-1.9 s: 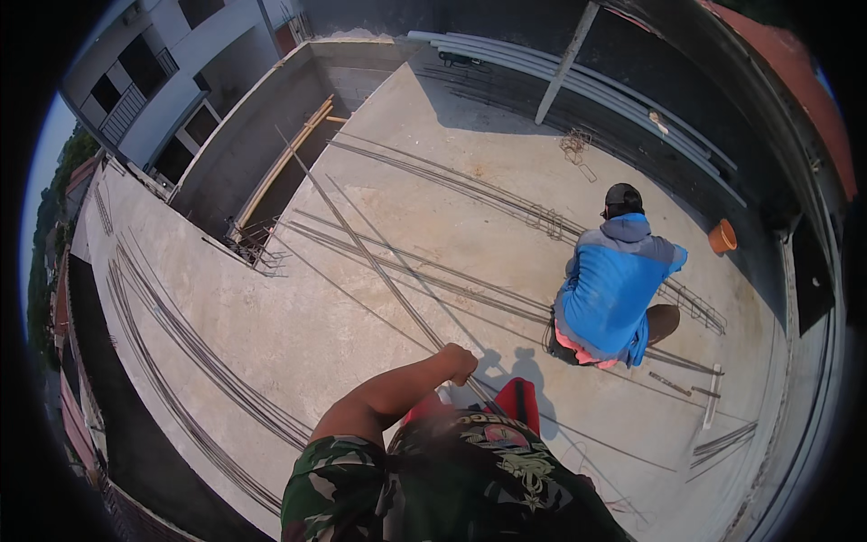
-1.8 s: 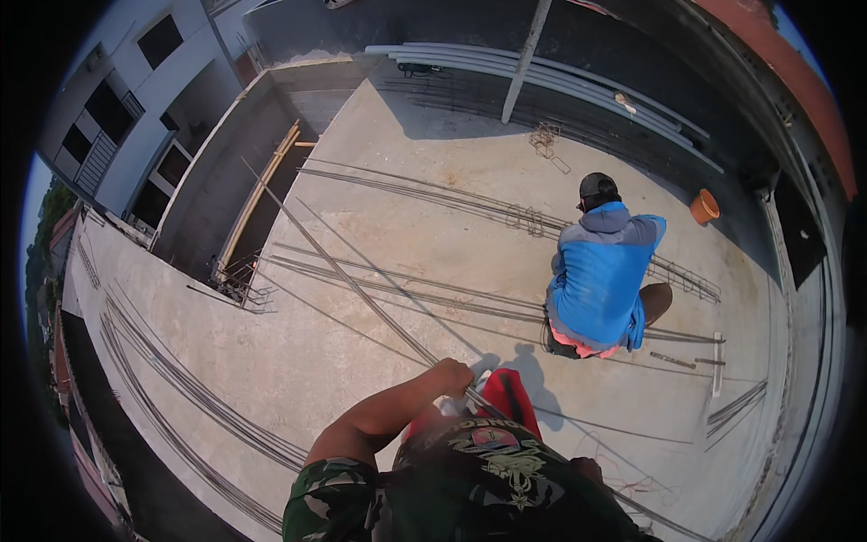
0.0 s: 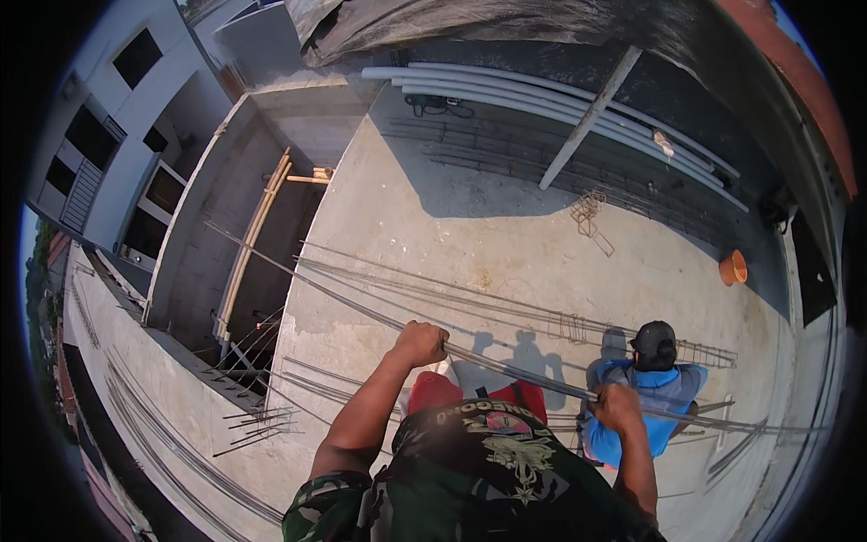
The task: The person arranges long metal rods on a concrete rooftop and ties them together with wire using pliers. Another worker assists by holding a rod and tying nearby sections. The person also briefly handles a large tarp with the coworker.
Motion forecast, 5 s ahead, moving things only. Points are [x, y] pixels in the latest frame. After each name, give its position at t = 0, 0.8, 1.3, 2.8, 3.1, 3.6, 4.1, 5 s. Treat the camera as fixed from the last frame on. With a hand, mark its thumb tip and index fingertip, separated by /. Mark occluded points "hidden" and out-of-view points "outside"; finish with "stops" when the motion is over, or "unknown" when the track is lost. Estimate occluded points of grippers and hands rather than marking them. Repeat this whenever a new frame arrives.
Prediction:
bundle of long steel rebar rods: [499, 367] [471, 227] [502, 176] [434, 213] [373, 213] [357, 201] [355, 189] [327, 175]
left hand: [439, 353]/[437, 347] [438, 227]/[438, 227] [460, 178]/[456, 181] [358, 195]/[354, 196] [344, 200]/[342, 203] [329, 185]/[326, 187] [333, 182]/[330, 184] [309, 172]/[305, 183]
right hand: [591, 403]/[597, 399] [566, 249]/[573, 247] [558, 180]/[557, 183] [517, 236]/[520, 237] [497, 249]/[504, 251] [522, 233]/[525, 234] [495, 219]/[502, 221] [348, 181]/[352, 184]

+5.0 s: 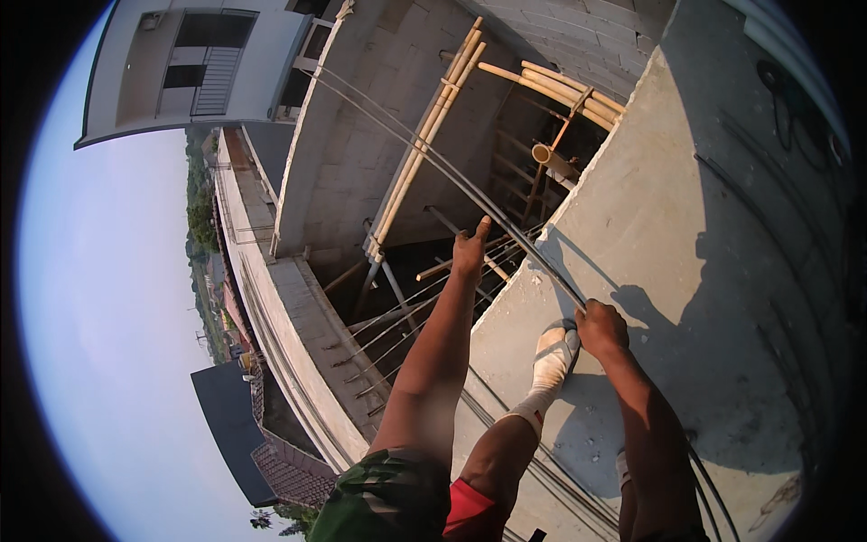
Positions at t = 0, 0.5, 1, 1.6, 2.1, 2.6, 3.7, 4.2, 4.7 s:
bundle of long steel rebar rods: [531, 251] [601, 329] [625, 290] [655, 260] [673, 218] [754, 170] [751, 174] [715, 120] [661, 107]
left hand: [480, 221]/[474, 227] [528, 233]/[531, 242] [521, 165]/[515, 176] [556, 134]/[558, 145] [587, 131]/[594, 152] [745, 175]/[740, 159] [739, 179]/[736, 172] [728, 168]/[723, 163] [714, 167]/[708, 161]
right hand: [577, 318]/[587, 321] [675, 441]/[683, 442] [728, 426]/[724, 437] [747, 431]/[742, 444] [778, 421]/[775, 435] [779, 269]/[783, 272] [790, 248]/[786, 248] [802, 251]/[801, 265] [780, 227]/[780, 233]

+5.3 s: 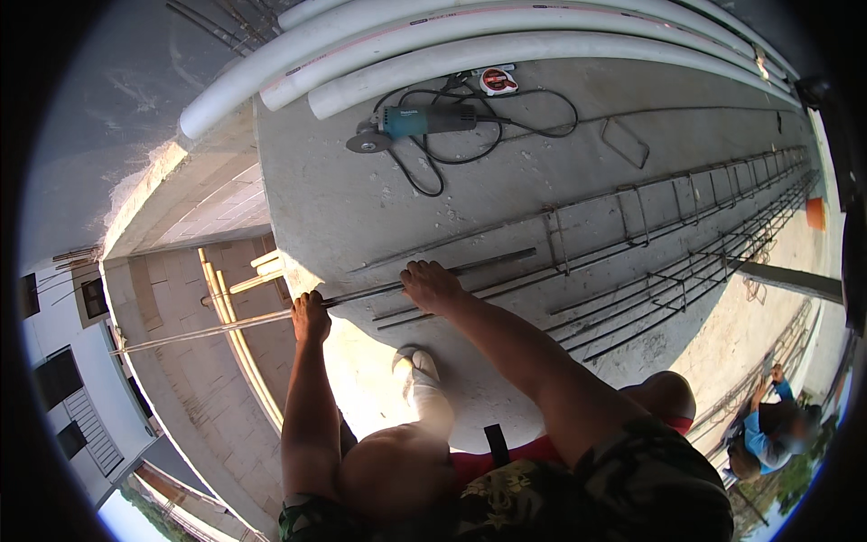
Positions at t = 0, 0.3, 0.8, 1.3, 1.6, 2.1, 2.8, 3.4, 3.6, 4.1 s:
bundle of long steel rebar rods: [309, 308] [301, 307] [296, 302] [289, 301] [300, 304] [303, 309] [315, 308] [304, 316] [322, 309] [353, 295]
left hand: [319, 307]/[319, 301] [307, 311]/[306, 297] [279, 322]/[276, 305] [277, 309]/[277, 302] [278, 319]/[278, 313] [282, 319]/[280, 320] [307, 315]/[307, 314] [288, 322]/[284, 320] [309, 313]/[306, 311] [298, 315]/[295, 314]
right hand: [406, 292]/[411, 281] [414, 291]/[419, 279] [489, 262]/[489, 255] [471, 265]/[470, 260] [441, 285]/[448, 272] [463, 276]/[468, 264] [463, 276]/[467, 264] [447, 286]/[450, 269] [456, 285]/[461, 272] [418, 291]/[437, 275]

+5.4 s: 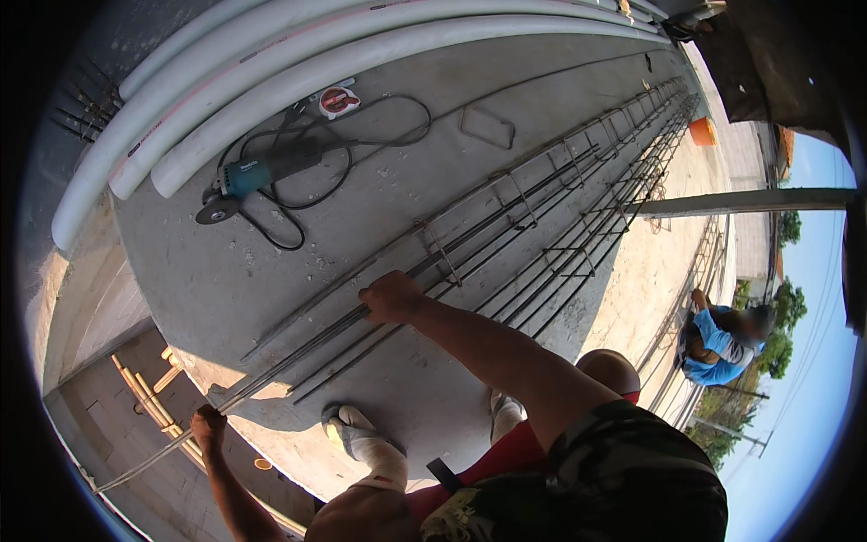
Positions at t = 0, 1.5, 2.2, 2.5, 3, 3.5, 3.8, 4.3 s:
bundle of long steel rebar rods: [282, 366] [289, 364] [296, 355] [291, 366] [292, 382] [294, 374] [308, 365] [291, 380]
left hand: [216, 414]/[215, 416] [206, 421]/[203, 423] [219, 418]/[217, 420] [226, 425]/[223, 425] [210, 451]/[209, 453] [209, 441]/[208, 444] [230, 428]/[226, 430] [219, 440]/[219, 443]
right hand: [371, 318]/[371, 303] [363, 327]/[365, 315] [392, 294]/[391, 282] [330, 350]/[330, 338] [340, 362]/[340, 348] [342, 353]/[343, 339] [368, 334]/[366, 322] [338, 361]/[339, 349]

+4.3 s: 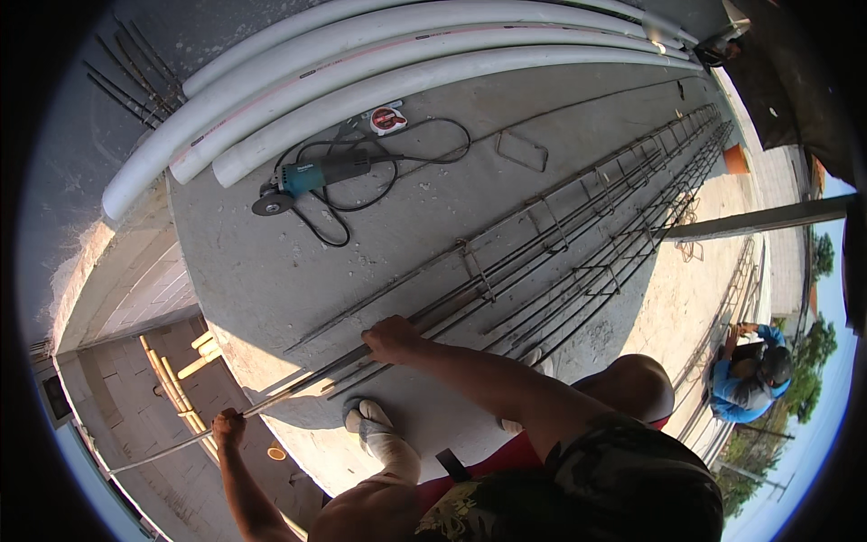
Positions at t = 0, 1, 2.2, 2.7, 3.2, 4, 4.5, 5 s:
bundle of long steel rebar rods: [325, 370] [364, 342] [383, 339] [389, 332] [385, 335] [362, 349] [369, 345] [397, 313]
left hand: [240, 418]/[239, 421] [281, 396]/[277, 397] [284, 404]/[278, 406] [294, 394]/[291, 396] [299, 395]/[295, 397] [334, 378]/[335, 373] [266, 406]/[262, 407] [263, 389]/[260, 391]
right hand: [374, 355]/[377, 344] [431, 316]/[428, 303] [453, 308]/[452, 298] [457, 299]/[455, 295] [454, 308]/[452, 300] [439, 311]/[441, 298] [432, 319]/[433, 308] [445, 298]/[441, 291]

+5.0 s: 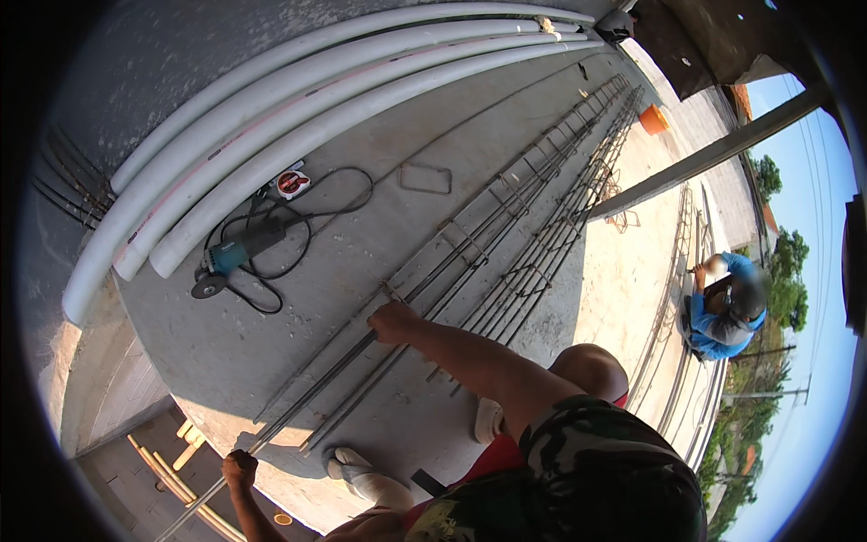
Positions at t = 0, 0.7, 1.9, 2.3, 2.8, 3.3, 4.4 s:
bundle of long steel rebar rods: [345, 360] [353, 370] [352, 361] [353, 357] [362, 360] [387, 328] [415, 302]
left hand: [248, 460]/[246, 462] [253, 481]/[251, 483] [259, 463]/[256, 462] [260, 459]/[259, 452] [266, 463]/[263, 458] [288, 437]/[283, 435] [263, 414]/[264, 411]
right hand: [384, 337]/[379, 330] [375, 362]/[372, 353] [354, 367]/[350, 359] [351, 367]/[345, 362] [361, 376]/[357, 370] [395, 335]/[394, 331] [387, 331]/[388, 323]

